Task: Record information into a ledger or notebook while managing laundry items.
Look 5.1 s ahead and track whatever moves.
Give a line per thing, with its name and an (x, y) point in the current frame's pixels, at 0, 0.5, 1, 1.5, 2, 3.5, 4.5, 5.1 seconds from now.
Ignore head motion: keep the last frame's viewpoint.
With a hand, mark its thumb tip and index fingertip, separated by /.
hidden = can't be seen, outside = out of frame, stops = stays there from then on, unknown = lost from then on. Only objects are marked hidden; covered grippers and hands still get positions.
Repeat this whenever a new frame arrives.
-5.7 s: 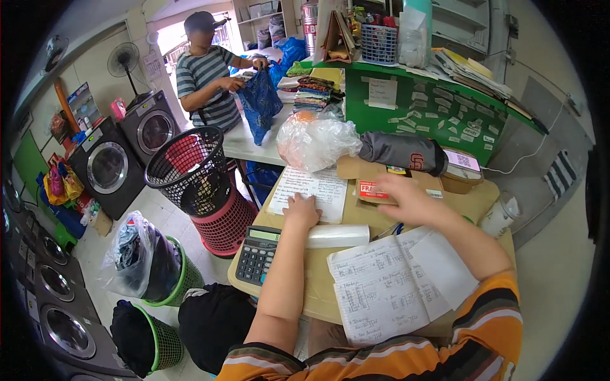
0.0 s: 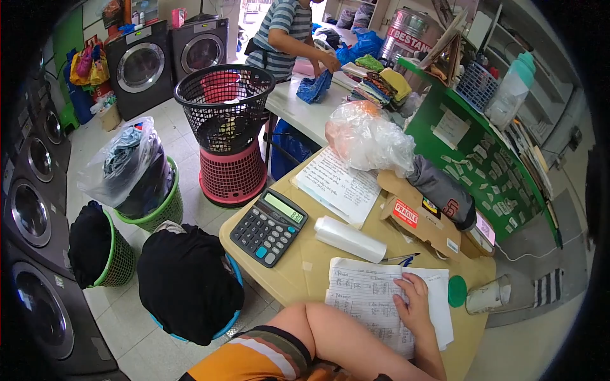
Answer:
clear ballpoint pen with black cap: (399, 256) (399, 256) (399, 256) (399, 256) (399, 256) (405, 242) (429, 330) (441, 332)
right hand: (395, 297)/(398, 283) (395, 298)/(397, 283) (393, 298)/(397, 282) (388, 303)/(392, 287) (400, 290)/(405, 274) (418, 322)/(429, 308) (423, 325)/(433, 313) (436, 311)/(439, 308)

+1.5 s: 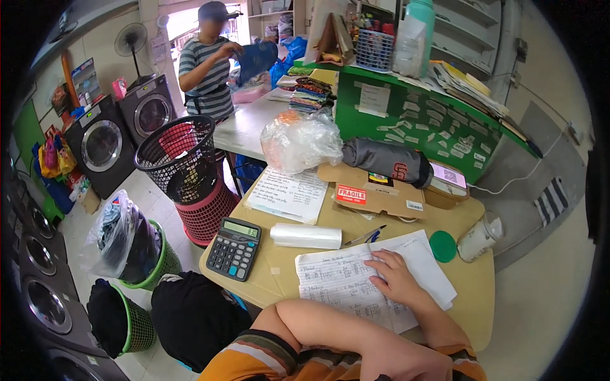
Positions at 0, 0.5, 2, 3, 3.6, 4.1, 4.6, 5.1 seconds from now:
clear ballpoint pen with black cap: (364, 236) (364, 236) (369, 218) (421, 291) (440, 288) (431, 288) (430, 290) (435, 286)
open ledger notebook: (353, 284) (353, 284) (353, 284) (353, 284) (359, 281) (363, 285) (372, 295) (377, 300)
loose white paper sheet: (419, 267) (419, 267) (419, 267) (419, 267) (419, 267) (402, 284) (406, 282) (410, 289)
left hand: outside outside/(409, 379) (355, 222)/(354, 217) (415, 313)/(421, 293) (377, 347)/(403, 324) (379, 344)/(392, 331) (390, 313)/(403, 305) (381, 242)/(384, 237)
right hand: (372, 279)/(369, 263) (376, 262)/(375, 247) (414, 287)/(420, 270) (418, 288)/(421, 273) (427, 270)/(429, 267) (418, 281)/(425, 263) (425, 282)/(423, 276) (418, 283)/(426, 268)

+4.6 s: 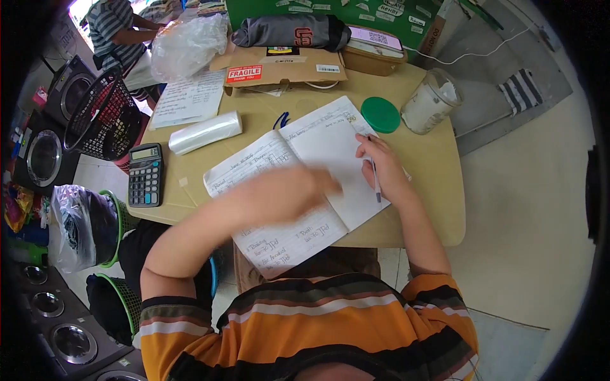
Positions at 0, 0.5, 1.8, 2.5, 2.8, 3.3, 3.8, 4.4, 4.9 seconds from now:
clear ballpoint pen with black cap: (375, 171) (381, 166) (388, 128) (461, 123) (443, 128) (388, 163) (371, 176) (380, 157) (388, 148)
clear plastic jar of paper slips: (431, 102) (431, 102) (431, 102) (431, 102) (433, 97) (369, 113) (338, 136) (349, 120) (361, 112)
left hand: (318, 206)/(334, 193) (294, 120)/(299, 115) (297, 155)/(310, 140) (291, 141)/(304, 135) (290, 116)/(298, 109) (340, 144)/(353, 130) (324, 181)/(327, 164) (334, 166)/(340, 141) (352, 153)/(354, 126)
right hand: (367, 163)/(362, 155) (358, 164)/(364, 145) (377, 134)/(381, 110) (454, 95)/(467, 88) (425, 113)/(445, 113) (372, 144)/(385, 148) (359, 164)/(355, 129) (356, 155)/(376, 148) (361, 146)/(383, 137)

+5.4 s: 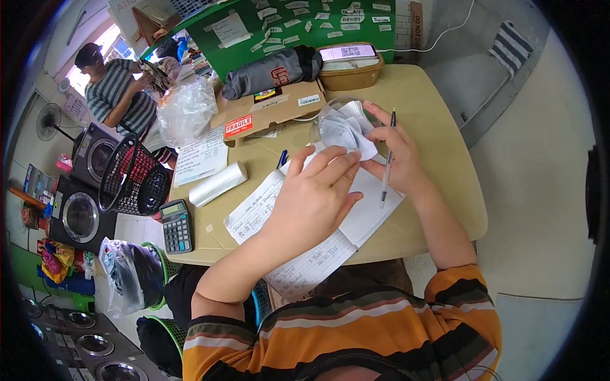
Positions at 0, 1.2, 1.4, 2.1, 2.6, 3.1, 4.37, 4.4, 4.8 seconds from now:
clear ballpoint pen with black cap: (388, 158) (396, 160) (388, 165) (383, 165) (379, 170) (375, 175) (380, 169) stops
clear plastic jar of paper slips: (344, 130) (345, 131) (343, 135) (341, 138) (338, 139) (335, 145) (343, 137) stops
left hand: (354, 197)/(356, 166) (353, 202)/(361, 168) (346, 200)/(347, 176) (340, 180)/(339, 155) (341, 177)/(347, 145) (331, 184)/(338, 161) (341, 169)/(345, 155) stops
right hand: (358, 160)/(373, 140) (371, 142)/(376, 139) (363, 151)/(369, 146) (357, 152)/(360, 140) (359, 153)/(360, 130) (358, 160)/(354, 137) (363, 153)/(362, 124) stops

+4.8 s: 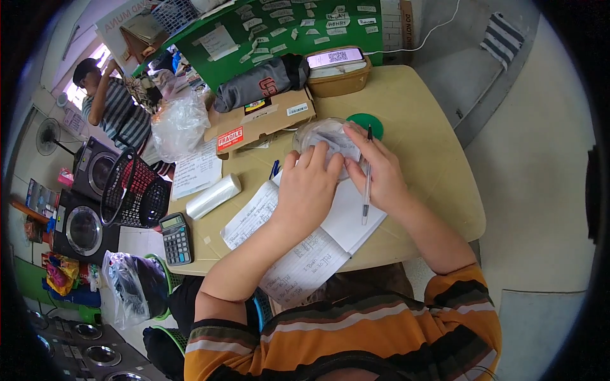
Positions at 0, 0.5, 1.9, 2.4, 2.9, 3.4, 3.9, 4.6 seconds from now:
clear ballpoint pen with black cap: (367, 175) (371, 176) (372, 171) (367, 174) (370, 170) (367, 173) (365, 176) (385, 144)
clear plastic jar of paper slips: (328, 146) (330, 141) (332, 136) (326, 135) (334, 129) (336, 133) (334, 138) (330, 149)
left hand: (331, 178)/(334, 160) (332, 177)/(337, 137) (331, 177)/(332, 156) (330, 173)/(337, 144) (322, 166)/(304, 144) (327, 167)/(302, 135) (324, 173)/(300, 140) (341, 167)/(304, 122)
right hand: (350, 162)/(349, 128) (352, 161)/(352, 142) (347, 161)/(351, 132) (342, 173)/(344, 143) (345, 164)/(357, 145) (344, 170)/(358, 159) (343, 174)/(358, 164) (369, 144)/(371, 119)

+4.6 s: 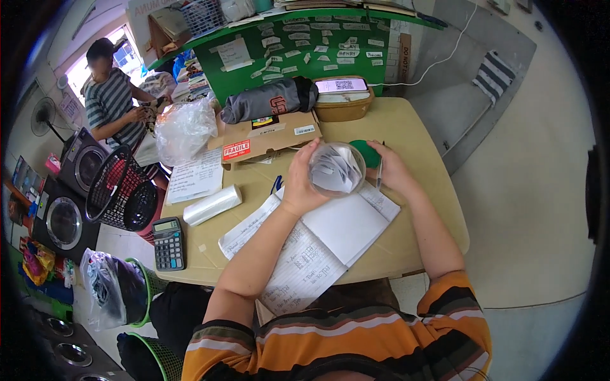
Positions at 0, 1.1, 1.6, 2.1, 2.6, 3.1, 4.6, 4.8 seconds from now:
clear ballpoint pen with black cap: (380, 169) (370, 158) (331, 150) (382, 131) (368, 162) (354, 190) (363, 196) (364, 196)
clear plastic jar of paper slips: (335, 169) (322, 150) (316, 157) (355, 132) (395, 116) stops
round green jar lid: (365, 152) (339, 132) (308, 136) (368, 104) (401, 92) stops
loose white paper sheet: (343, 225) (343, 225) (343, 225) (343, 225) (343, 225) (335, 210) (335, 203) (335, 203)
left hand: (341, 187)/(314, 142) (335, 177)/(296, 133) (336, 184)/(296, 131) (328, 191)/(314, 146) (328, 189)/(321, 167) (319, 183)/(314, 168) (291, 198)/(293, 183) (291, 198)/(293, 183)
right hand: (366, 168)/(369, 145) (334, 154)/(340, 105) (313, 158)/(309, 118) (359, 119)/(371, 89) (390, 101)/(404, 84) (334, 191)/(335, 175) (346, 202)/(343, 187) (346, 202)/(343, 187)

